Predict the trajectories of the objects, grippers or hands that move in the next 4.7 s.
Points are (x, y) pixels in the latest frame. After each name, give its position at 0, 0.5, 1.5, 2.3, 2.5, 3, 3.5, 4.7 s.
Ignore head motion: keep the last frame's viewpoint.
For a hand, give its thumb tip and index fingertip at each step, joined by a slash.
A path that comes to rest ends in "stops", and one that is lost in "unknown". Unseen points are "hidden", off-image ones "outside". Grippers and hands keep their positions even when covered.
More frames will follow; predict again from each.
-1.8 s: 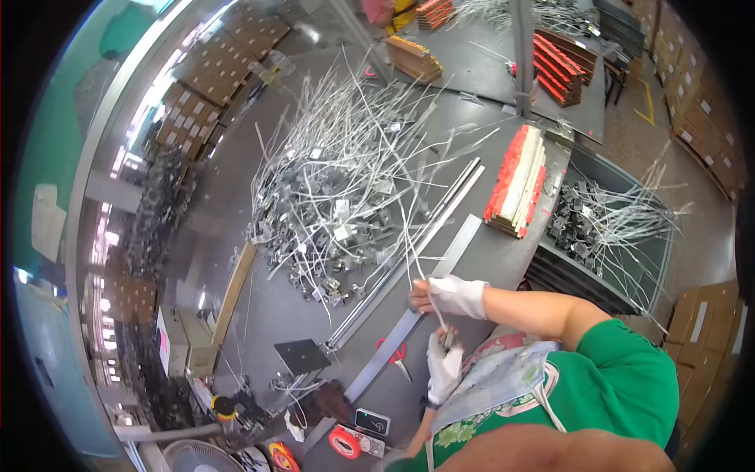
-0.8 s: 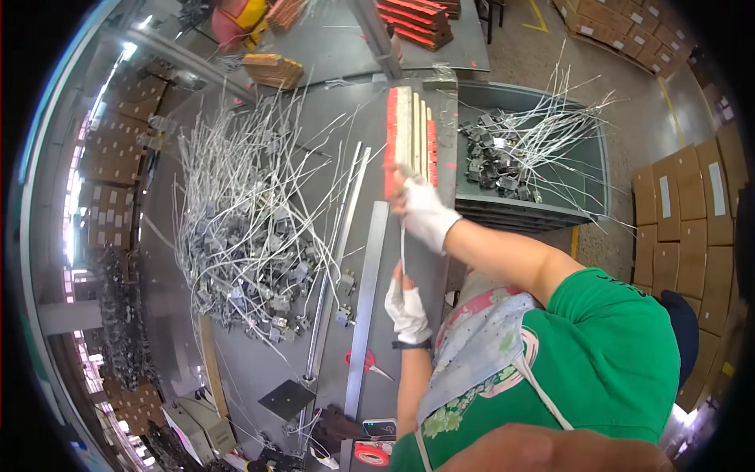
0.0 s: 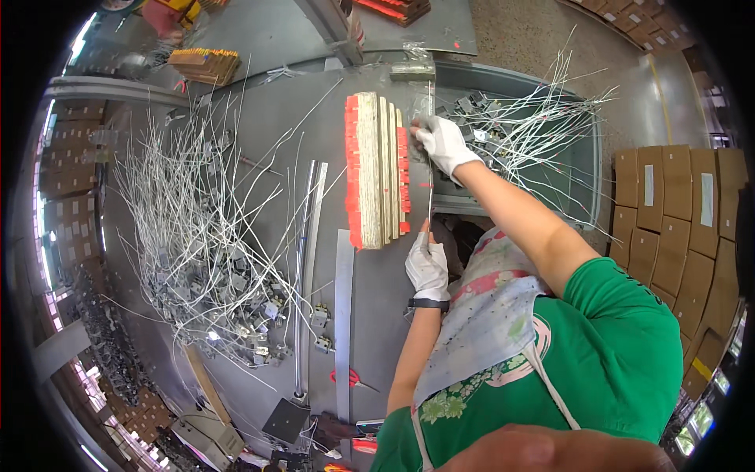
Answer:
white wire with metal bracket: (431, 189) (430, 190) (419, 203) (402, 266) (401, 270) (414, 281) (442, 257) hidden
left hand: (428, 234)/(424, 219) (430, 231)/(426, 217) (423, 249)/(417, 233) (412, 304)/(400, 287) (413, 312)/(402, 296) (407, 326)/(407, 303) (427, 284)/(426, 271) (386, 389)/(383, 383)
right hand: (415, 129)/(414, 129) (414, 128)/(413, 134) (423, 194)/(424, 169) (408, 278)/(413, 211) (406, 277)/(412, 211) (422, 281)/(441, 221) (453, 249)/(485, 216) (326, 353)/(320, 339)

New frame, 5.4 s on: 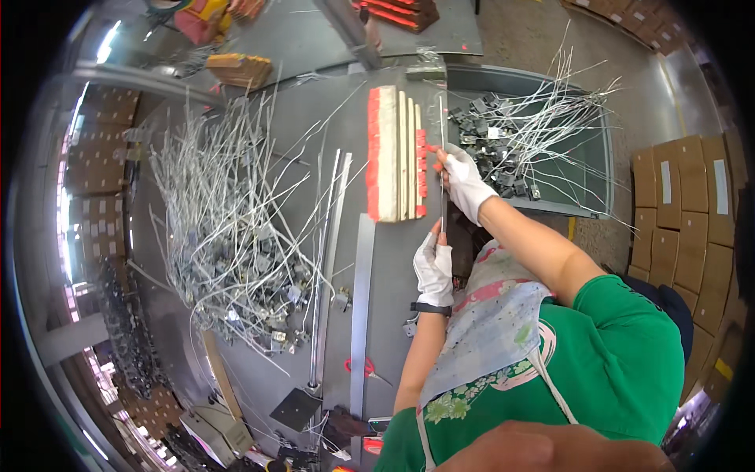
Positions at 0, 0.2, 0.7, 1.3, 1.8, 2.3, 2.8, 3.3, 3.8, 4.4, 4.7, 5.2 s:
white wire with metal bracket: (442, 198) (444, 178) (449, 165) (447, 169) (445, 200) (513, 149) hidden hidden hidden hidden hidden hidden
white wire with metal bracket: hidden hidden hidden hidden hidden hidden (319, 285) (321, 334) (296, 395) (421, 251) (444, 212) (446, 185)
left hand: (444, 234)/(437, 221) (450, 206)/(440, 194) (453, 195)/(446, 184) (454, 196)/(449, 184) (424, 224)/(426, 214) (372, 261)/(353, 251) (349, 310)/(330, 296) (348, 351)/(329, 334) (353, 458)/(327, 432) (415, 321)/(412, 307) (443, 252)/(440, 237) (449, 216)/(445, 202)
right hand: (440, 147)/(433, 149) (441, 128)/(434, 128) (461, 154)/(460, 153) (453, 171)/(457, 160) (445, 209)/(449, 183) (563, 110)/(562, 109) (395, 280)/(389, 276) (325, 340)/(327, 332) (259, 335)/(265, 349) (411, 181)/(395, 172) (441, 169)/(432, 171) (444, 150)/(441, 156)

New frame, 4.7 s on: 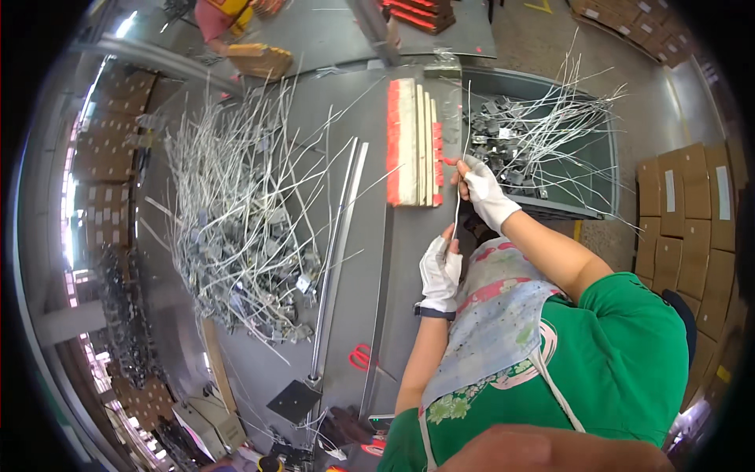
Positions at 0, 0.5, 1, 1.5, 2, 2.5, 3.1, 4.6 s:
white wire with metal bracket: (458, 203) (460, 179) (463, 183) (463, 184) (446, 222) (477, 239) (546, 124) hidden
left hand: (456, 243)/(453, 228) (462, 208)/(458, 195) (464, 212)/(460, 199) (464, 217)/(459, 204) (443, 269)/(442, 251) (464, 281)/(470, 265) (353, 302)/(335, 303) (447, 234)/(446, 214)
right hand: (456, 160)/(447, 163) (459, 145)/(455, 152) (469, 168)/(469, 171) (463, 166)/(464, 158) (445, 206)/(443, 180) (472, 197)/(478, 186) (573, 91)/(569, 98) (444, 122)/(436, 125)

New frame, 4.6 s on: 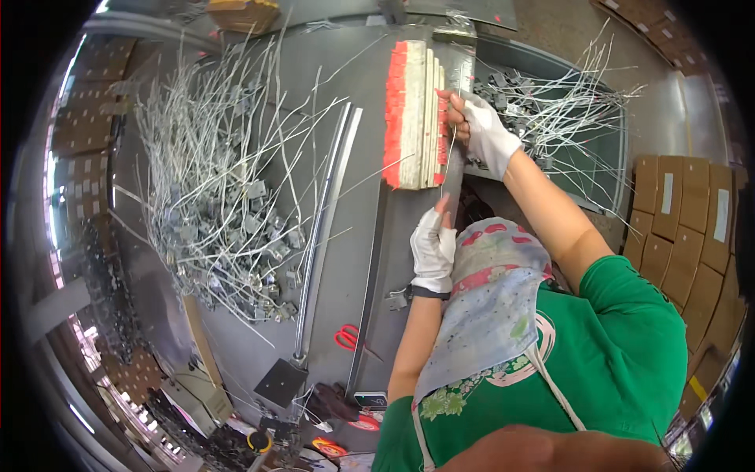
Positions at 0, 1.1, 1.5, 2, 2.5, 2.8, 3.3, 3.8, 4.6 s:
white wire with metal bracket: (447, 171) (467, 150) (465, 143) (454, 183) (448, 220) (515, 163) hidden hidden hidden
white wire with metal bracket: hidden hidden hidden hidden hidden hidden (263, 297) (316, 336) (368, 328)
long steel ruler: (368, 295) (368, 295) (368, 295) (368, 295) (368, 295) (368, 295) (368, 295) (363, 318) (346, 350)
left hand: (444, 217)/(444, 196) (469, 169)/(465, 157) (470, 165)/(465, 151) (459, 208)/(451, 191) (459, 243)/(462, 226) (428, 244)/(420, 225) (287, 303)/(278, 304) (342, 353)/(339, 352) (405, 363)/(403, 360)
right hand: (451, 94)/(440, 95) (474, 142)/(472, 149) (475, 138)/(472, 148) (461, 177)/(447, 160) (455, 227)/(450, 165) (546, 97)/(543, 83) (476, 174)/(472, 165) (380, 264)/(364, 260) (366, 293)/(337, 285)

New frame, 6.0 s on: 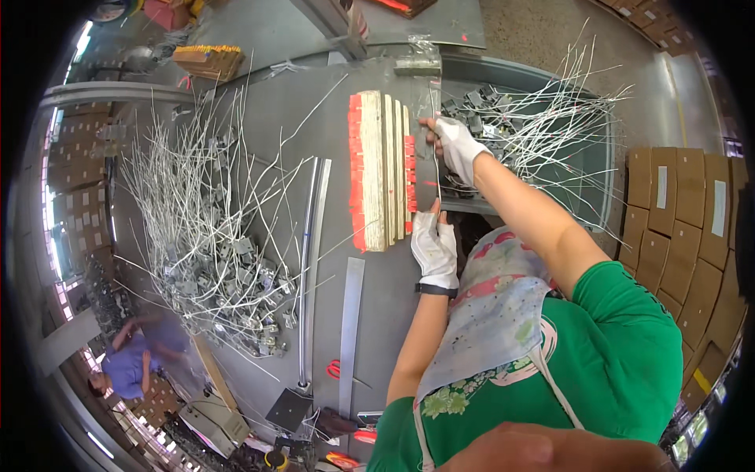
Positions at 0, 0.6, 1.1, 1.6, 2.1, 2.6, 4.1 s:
white wire with metal bracket: (438, 177) (436, 178) (437, 182) (430, 189) (421, 227) (538, 145) hidden
left hand: (441, 216)/(436, 201) (441, 211)/(438, 196) (439, 210)/(436, 197) (435, 228)/(429, 213) (412, 294)/(408, 282) (339, 336)/(323, 336) (404, 361)/(402, 348)
right hand: (427, 122)/(422, 124) (412, 133)/(411, 139) (444, 177)/(448, 168) (435, 193)/(441, 168) (420, 280)/(437, 225) (596, 100)/(594, 88) (343, 335)/(338, 322)

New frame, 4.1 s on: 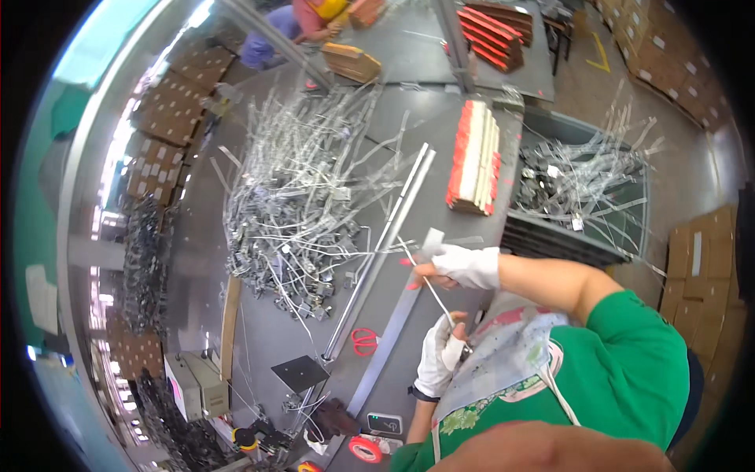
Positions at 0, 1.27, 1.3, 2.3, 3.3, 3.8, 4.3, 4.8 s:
white wire with metal bracket: (434, 295) (509, 197) (509, 198) (516, 202) (589, 200) hidden hidden hidden
left hand: (461, 324)/(460, 316) (503, 225)/(502, 214) (503, 225)/(502, 214) (515, 220)/(519, 224) (339, 236)/(317, 195) (296, 162)/(296, 172) (330, 188)/(306, 177) (337, 294)/(341, 290)
right hand: (419, 268)/(412, 268) (522, 188)/(520, 192) (521, 190)/(520, 192) (523, 188)/(526, 167) (608, 173)/(613, 177) (594, 177)/(604, 173) (563, 178)/(563, 162) (511, 236)/(505, 222)

